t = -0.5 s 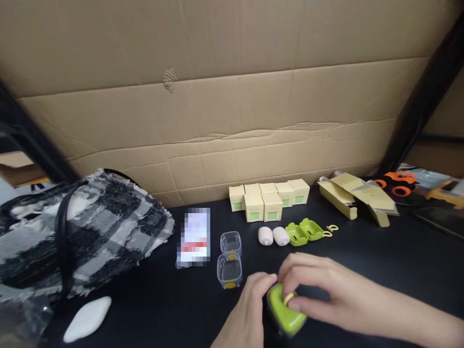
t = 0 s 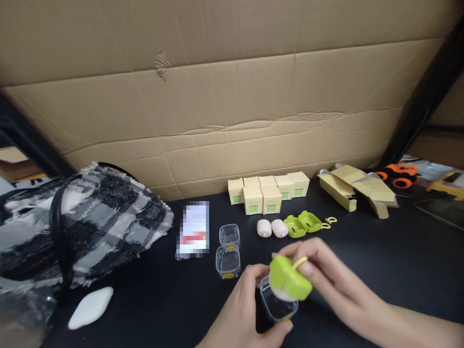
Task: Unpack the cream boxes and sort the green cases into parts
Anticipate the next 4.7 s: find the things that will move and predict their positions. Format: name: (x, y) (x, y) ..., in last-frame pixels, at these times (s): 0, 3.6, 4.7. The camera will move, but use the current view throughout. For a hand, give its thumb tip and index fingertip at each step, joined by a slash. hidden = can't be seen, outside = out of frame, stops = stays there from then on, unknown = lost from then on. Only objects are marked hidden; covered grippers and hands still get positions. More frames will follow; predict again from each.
green case lid: (290, 276) (291, 314) (283, 298)
clear case base: (278, 302) (232, 249) (232, 249)
pale pink egg-shaped insert: (283, 295) hidden (251, 226)
yellow ring loop: (299, 262) (309, 303) (300, 292)
left hand: (283, 327)/(273, 273) (290, 321)/(274, 293) (289, 288)/(287, 288)
right hand: (301, 261)/(294, 267) outside/(301, 295) (302, 327)/(288, 289)

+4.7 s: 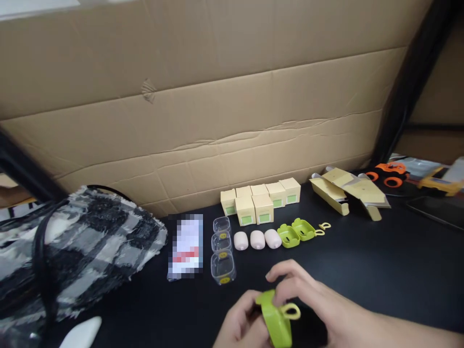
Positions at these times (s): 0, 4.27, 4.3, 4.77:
green case lid: (274, 319) hidden hidden (281, 220)
yellow ring loop: (291, 311) hidden hidden (311, 227)
cream box with green label: (263, 209) (269, 219) (268, 232) (266, 316)
right hand: outside/(277, 309) (282, 228)/(264, 207) (283, 239)/(264, 214) (287, 326)/(262, 290)

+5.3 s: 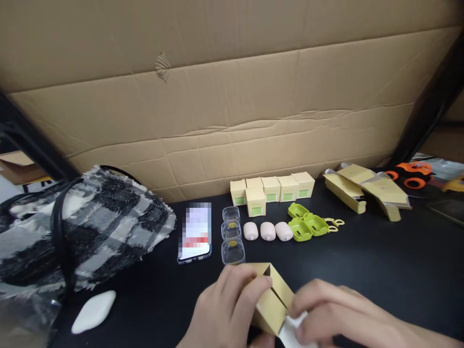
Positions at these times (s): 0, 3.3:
left hand: (267, 313)/(269, 285) (288, 309)/(280, 261)

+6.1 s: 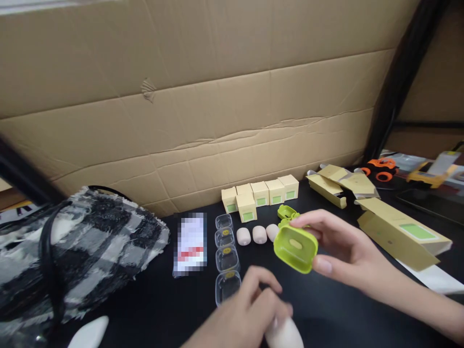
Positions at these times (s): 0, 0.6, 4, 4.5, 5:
green case lid: (295, 247) (281, 254) (274, 215) stops
pale pink egg-shaped insert: (285, 333) (247, 257) stops
yellow ring loop: hidden (292, 244) (310, 212) hidden hidden
left hand: (291, 344)/(297, 328) (263, 262)/(266, 248) unknown
right hand: (306, 262)/(294, 230) (285, 276)/(283, 235) (307, 211)/(307, 214) (276, 202)/(271, 197) (251, 211)/(244, 201)

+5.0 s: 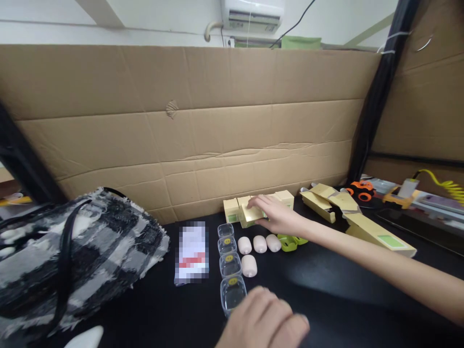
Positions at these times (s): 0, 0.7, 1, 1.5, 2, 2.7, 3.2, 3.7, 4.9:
cream box with green label: (251, 213) (254, 253) (268, 268) (268, 263) (239, 232) (260, 249) (263, 262) (357, 194) (368, 216)
green case lid: hidden hidden (263, 259) (279, 269) (287, 256) hidden hidden (282, 261) (297, 306)
clear case base: hidden hidden hidden hidden (284, 267) hidden hidden (279, 274) (287, 331)
yellow ring loop: hidden hidden (268, 265) (286, 274) (292, 244) hidden hidden (282, 255) (296, 294)
left hand: (304, 345)/(302, 326) (240, 265)/(259, 236) (260, 277)/(272, 261) (267, 276)/(281, 283) (241, 240)/(223, 214) (264, 248)/(250, 239) (268, 249)/(235, 235) (257, 250)/(242, 234) outside/(267, 267)
right hand: (254, 219)/(248, 210) (300, 272)/(284, 263) (304, 295)/(275, 291) (291, 273)/(284, 278) (290, 245)/(291, 252) (304, 287)/(278, 276) (300, 288)/(272, 285) (364, 198)/(366, 198) (301, 287)/(297, 297)

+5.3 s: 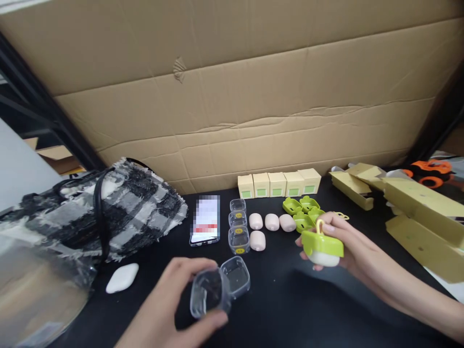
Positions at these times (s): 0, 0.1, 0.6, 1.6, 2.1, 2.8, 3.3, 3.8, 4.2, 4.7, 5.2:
green case lid: (322, 246) (320, 263) (272, 299) (301, 292) (316, 267) (344, 217) (352, 233) (288, 221) (285, 221) (289, 247) (297, 256)
clear case base: (214, 285) (197, 280) (203, 271) (214, 254) stops
off-white egg-shaped insert: (324, 260) (322, 281) (311, 287) (284, 303) (289, 306) (295, 310) (276, 237) (273, 234) stops
yellow ring loop: (320, 226) (316, 243) (316, 252) (315, 279) (326, 257) (343, 222) (344, 234) (301, 221) (298, 230) (301, 248) hidden
right hand: (321, 224)/(318, 232) (313, 240)/(310, 248) (258, 297)/(239, 286) (297, 301)/(283, 274) unknown

